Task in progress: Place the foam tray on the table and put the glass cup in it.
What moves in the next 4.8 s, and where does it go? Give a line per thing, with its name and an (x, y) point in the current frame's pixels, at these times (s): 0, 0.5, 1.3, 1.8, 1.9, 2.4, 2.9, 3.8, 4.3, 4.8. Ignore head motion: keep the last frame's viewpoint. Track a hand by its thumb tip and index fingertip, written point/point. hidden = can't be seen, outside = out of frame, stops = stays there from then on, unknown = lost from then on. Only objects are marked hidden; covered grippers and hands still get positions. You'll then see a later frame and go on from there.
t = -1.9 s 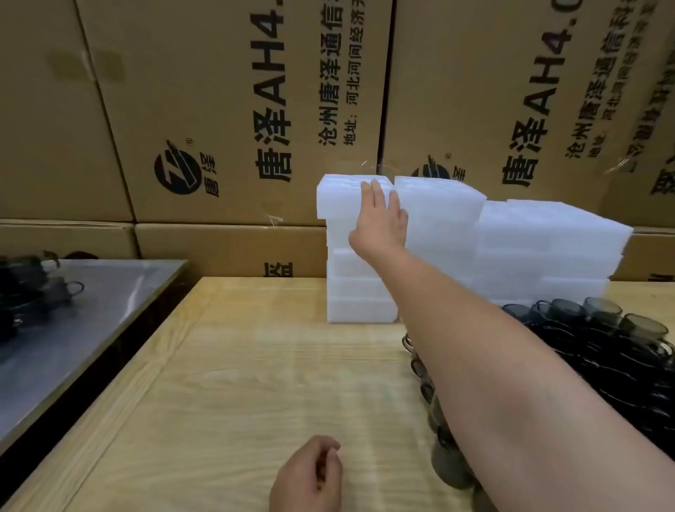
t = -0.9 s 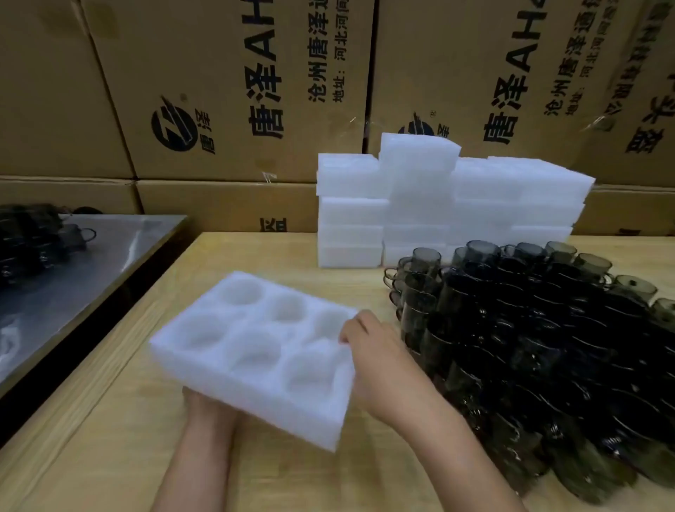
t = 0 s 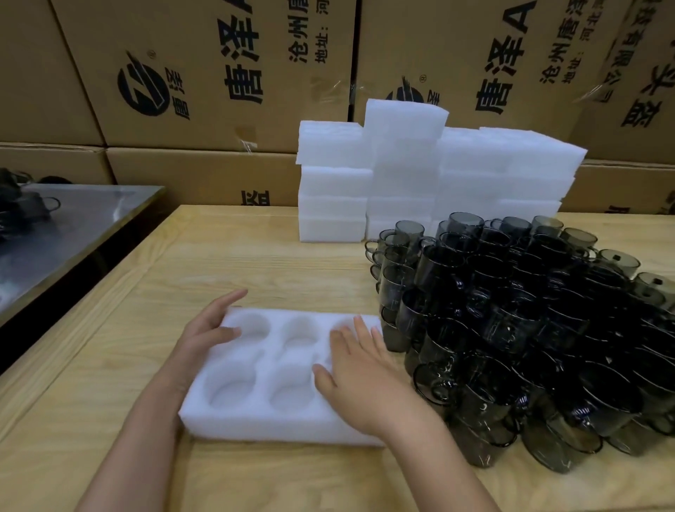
smoky glass cup: hidden hidden (338, 310) (334, 317) (333, 318) (329, 323) (338, 324) stops
smoky glass cup: hidden hidden hidden hidden hidden hidden hidden (356, 276) (280, 306) (276, 299)
left hand: (245, 340)/(251, 294) (242, 337)/(255, 294) (229, 338)/(242, 299) (220, 339)/(238, 300) (219, 340)/(238, 300) (220, 339)/(239, 301) (221, 338)/(239, 300) (226, 315)/(234, 294) (294, 336)/(284, 284) (251, 293)/(276, 290)
right hand: (318, 358)/(333, 322) (432, 266)/(446, 245) (325, 298)/(344, 277) (313, 305)/(337, 282) (313, 306)/(336, 283) (301, 333)/(335, 294) (348, 305)/(361, 293) (371, 272)/(362, 256) (280, 303)/(278, 293) (272, 305)/(280, 262)

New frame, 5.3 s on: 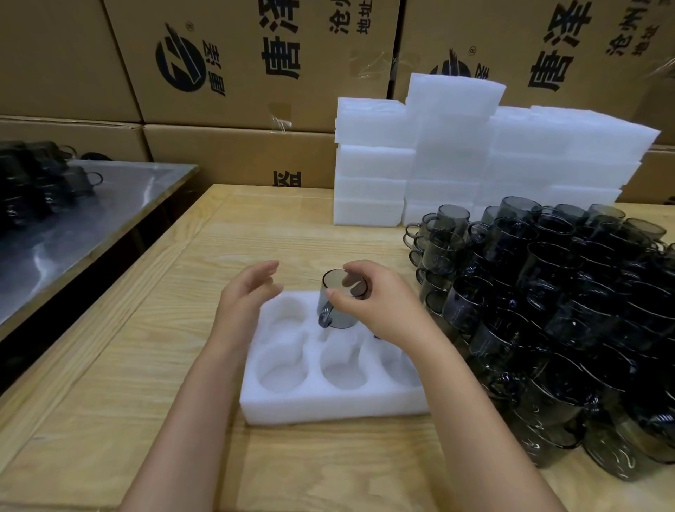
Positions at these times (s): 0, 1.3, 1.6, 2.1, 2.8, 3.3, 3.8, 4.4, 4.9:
smoky glass cup: hidden hidden hidden (562, 305) (288, 271) (271, 304) (277, 308) (302, 305) (302, 305)
left hand: (280, 287)/(282, 264) (333, 325)/(348, 308) (281, 280)/(296, 269) (259, 292)/(266, 278) (267, 280)/(279, 273) (266, 285)/(282, 270) (283, 307)/(287, 286) (281, 308)/(287, 275) (276, 293)/(292, 279)
right hand: (326, 286)/(339, 260) (364, 324)/(348, 283) (555, 278)/(600, 261) (555, 294)/(577, 291) (294, 274)/(298, 268) (290, 299)/(287, 299) (291, 316)/(293, 318) (375, 278)/(388, 257) (466, 297)/(450, 279)

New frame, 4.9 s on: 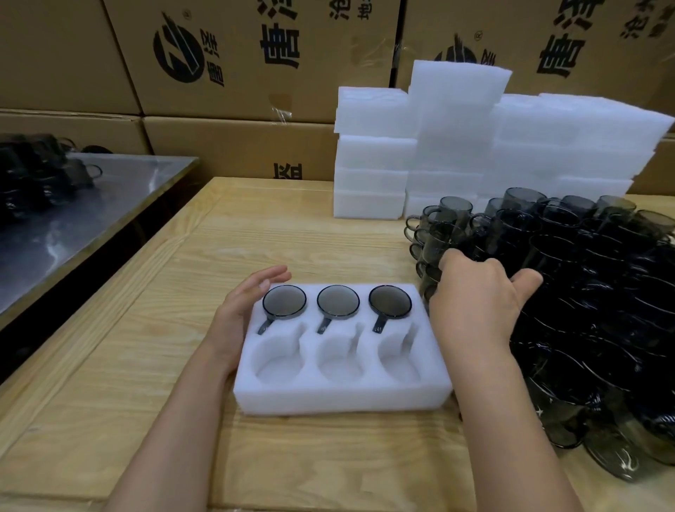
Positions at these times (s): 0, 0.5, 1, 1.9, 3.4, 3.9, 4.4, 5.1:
smoky glass cup: hidden (373, 276) (389, 289) (379, 325) (378, 332) (370, 331) stops
smoky glass cup: hidden hidden hidden hidden hidden (495, 378) (453, 309) (331, 297)
left hand: (270, 287)/(288, 272) (304, 293)/(304, 242) (387, 317)/(384, 260) (361, 345)/(375, 286) (372, 334)/(387, 288) (516, 390)/(492, 360) (404, 295)/(415, 301) (301, 284)/(333, 273)
right hand: (465, 291)/(449, 273) (371, 289)/(359, 273) (364, 282)/(378, 247) (368, 309)/(373, 298) (389, 322)/(385, 296) unknown

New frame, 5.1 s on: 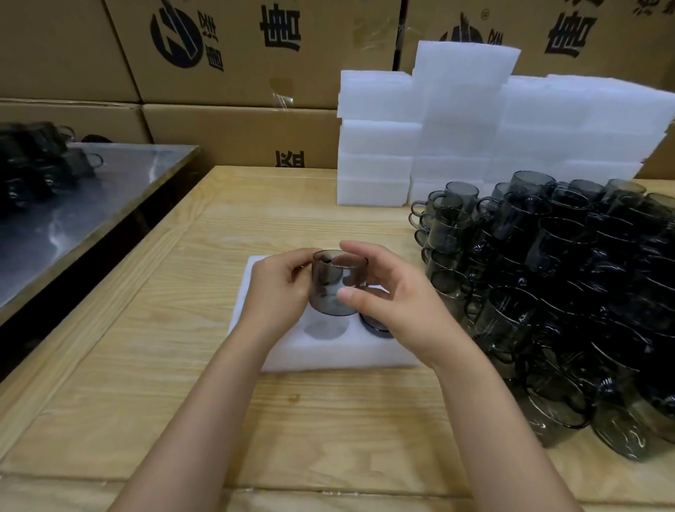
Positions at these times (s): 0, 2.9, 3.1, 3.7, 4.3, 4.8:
smoky glass cup: (337, 282) (321, 315) stops
smoky glass cup: hidden (327, 239) (305, 255) (267, 261) (257, 303) (263, 308)
left hand: (307, 269)/(339, 258) (351, 257)/(314, 227) (327, 273)/(292, 243) (269, 289)/(258, 233) (263, 328)/(275, 267) (268, 316)/(284, 281)
right hand: (337, 294)/(339, 243) (341, 322)/(339, 274) (356, 281)/(363, 232) (305, 236)/(294, 225) (269, 265)/(267, 270) (272, 280)/(273, 287)

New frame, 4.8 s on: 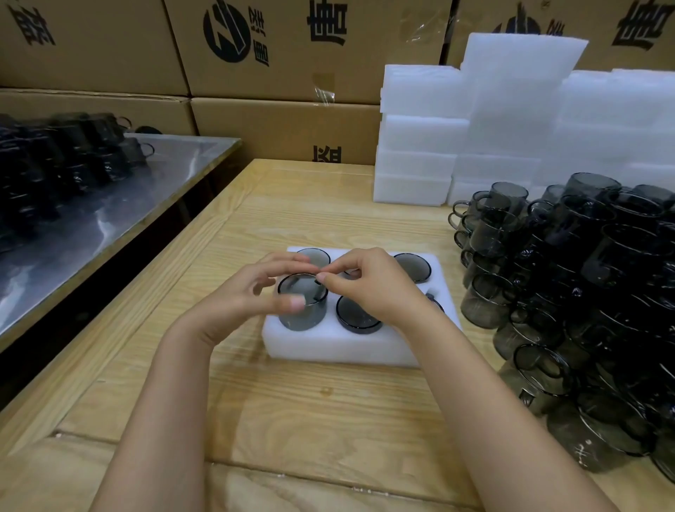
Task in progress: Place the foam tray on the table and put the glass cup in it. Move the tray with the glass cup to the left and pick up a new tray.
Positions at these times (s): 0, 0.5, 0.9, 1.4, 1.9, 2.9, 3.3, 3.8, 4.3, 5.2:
white foam tray: (359, 308) (359, 308) (362, 306) (361, 304) (295, 235) (270, 158) stops
white foam tray: (423, 91) (423, 91) (423, 91) (423, 91) (423, 91) (423, 91) (423, 91) (427, 86) (408, 39) (331, 292)
smoky glass cup: (411, 268) (411, 268) (411, 268) (411, 268) (343, 210) (301, 143) stops
smoky glass cup: (363, 265) (363, 265) (363, 265) (363, 265) (306, 204) (278, 141) stops
smoky glass cup: (312, 260) (312, 260) (312, 260) (312, 260) (269, 200) (254, 139) stops
smoky glass cup: (431, 308) (431, 308) (431, 308) (431, 308) (337, 234) (295, 153) stops
smoky glass cup: (359, 312) (359, 312) (359, 312) (359, 312) (292, 233) (268, 153) stops
smoky glass cup: (302, 300) (302, 308) (302, 308) (301, 307) (250, 230) (242, 151) stops
left hand: (307, 308)/(323, 275) (306, 305)/(302, 245) (314, 285)/(305, 239) (420, 376)/(404, 314) (313, 278)/(323, 245) (285, 188)/(286, 155) (301, 178)/(301, 150) (413, 97)/(417, 62) (402, 87)/(428, 62) (435, 293)/(431, 290)
right hand: (312, 273)/(312, 280) (315, 283)/(316, 285) (338, 303)/(342, 269) (449, 268)/(425, 259) (397, 295)/(414, 267) unknown

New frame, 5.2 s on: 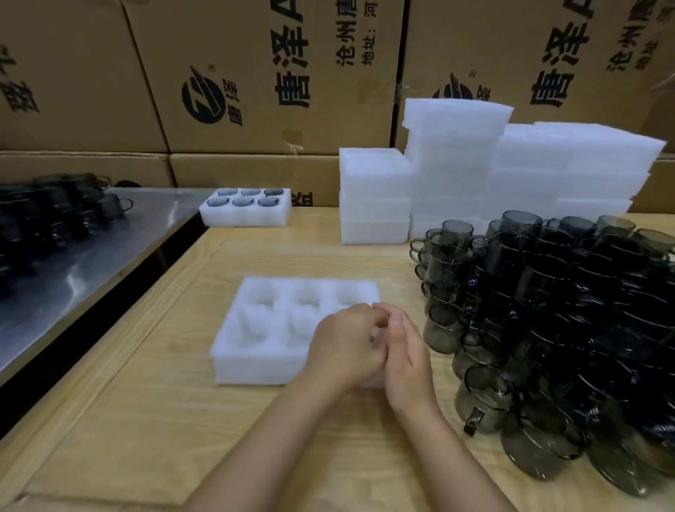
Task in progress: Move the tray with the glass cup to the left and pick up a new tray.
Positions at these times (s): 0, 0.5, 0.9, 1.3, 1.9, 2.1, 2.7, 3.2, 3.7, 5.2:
white foam tray: (298, 329) (315, 331) (323, 333) (322, 349) stops
smoky glass cup: hidden hidden hidden (443, 283) (356, 280) (347, 291) (379, 289) (376, 298) (370, 302) (373, 309)
left hand: (391, 324)/(390, 321) (247, 294)/(249, 277) (270, 312)/(269, 271) (259, 318)/(270, 278) (254, 287)/(259, 266) (316, 285)/(324, 253) (384, 306)/(376, 273) (354, 281)/(372, 272) (358, 291)/(373, 282) (363, 297)/(357, 255)
right hand: (392, 314)/(367, 306) (375, 322)/(382, 341) (400, 272)/(397, 281) (436, 267)/(445, 265) (359, 282)/(364, 293) (354, 294)/(364, 307) (365, 278)/(388, 252) (363, 296)/(374, 264) (355, 306)/(360, 278) (386, 270)/(394, 285)

